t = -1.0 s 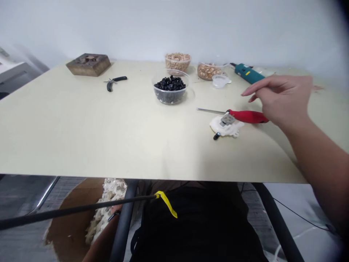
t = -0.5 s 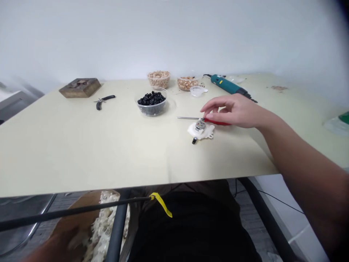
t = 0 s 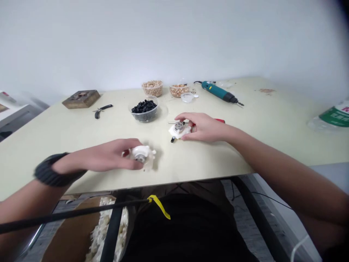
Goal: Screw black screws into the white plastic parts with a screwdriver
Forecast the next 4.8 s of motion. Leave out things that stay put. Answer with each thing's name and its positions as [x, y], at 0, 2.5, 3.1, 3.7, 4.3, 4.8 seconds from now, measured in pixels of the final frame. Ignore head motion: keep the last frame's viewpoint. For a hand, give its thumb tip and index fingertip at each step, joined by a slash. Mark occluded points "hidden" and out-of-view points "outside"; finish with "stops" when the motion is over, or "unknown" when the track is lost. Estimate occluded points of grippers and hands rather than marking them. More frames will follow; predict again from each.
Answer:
right hand: [181, 139]/[173, 123] [188, 121]/[182, 123] [188, 121]/[182, 124] [189, 120]/[182, 124] [189, 121]/[181, 125] [192, 119]/[183, 121]

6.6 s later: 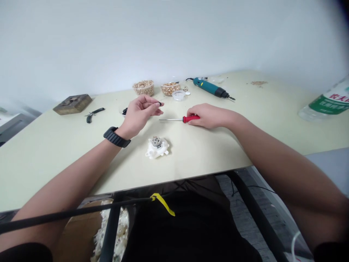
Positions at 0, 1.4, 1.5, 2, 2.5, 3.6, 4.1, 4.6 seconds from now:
red-handled screwdriver: [187, 119] [197, 115] [197, 115] [197, 117] [198, 116] [193, 117] stops
small black screw piece: [161, 104] [162, 116] [163, 116] [163, 117] [163, 116] [159, 117] stops
left hand: [165, 102]/[155, 105] [173, 121]/[164, 118] [173, 121]/[164, 117] [174, 122]/[161, 120] [172, 121]/[161, 120] [162, 120]/[158, 120] [166, 118]/[155, 118] [163, 121]/[157, 121]
right hand: [190, 124]/[189, 122] [195, 122]/[197, 121] [196, 122]/[197, 121] [195, 124]/[197, 123] [195, 124]/[198, 122] [196, 125]/[194, 123] [194, 121]/[192, 118] [196, 120]/[194, 116]

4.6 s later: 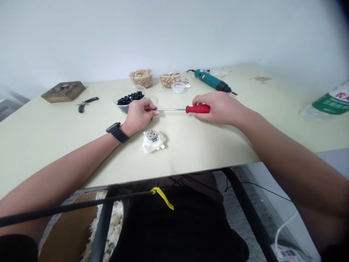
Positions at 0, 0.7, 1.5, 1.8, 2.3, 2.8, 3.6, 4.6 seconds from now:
right hand: [194, 115]/[193, 110] [196, 118]/[201, 115] [199, 116]/[200, 111] [200, 115]/[199, 107] [200, 116]/[202, 111] [200, 117]/[201, 109] [199, 123]/[203, 118] [198, 122]/[198, 117]

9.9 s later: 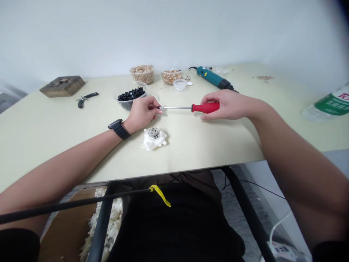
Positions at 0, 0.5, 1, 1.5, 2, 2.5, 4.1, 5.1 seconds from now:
left hand: [159, 111]/[156, 111] [159, 112]/[156, 111] [160, 112]/[156, 111] [160, 112]/[157, 111] [160, 113]/[157, 111] [163, 111]/[156, 109] [155, 102]/[154, 110] [163, 106]/[163, 110]

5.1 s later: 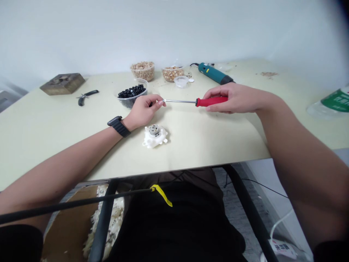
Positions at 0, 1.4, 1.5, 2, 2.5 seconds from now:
left hand: [164, 103]/[164, 108] [159, 105]/[159, 100] [160, 106]/[158, 102] [164, 108]/[159, 105] [164, 109]/[161, 106]

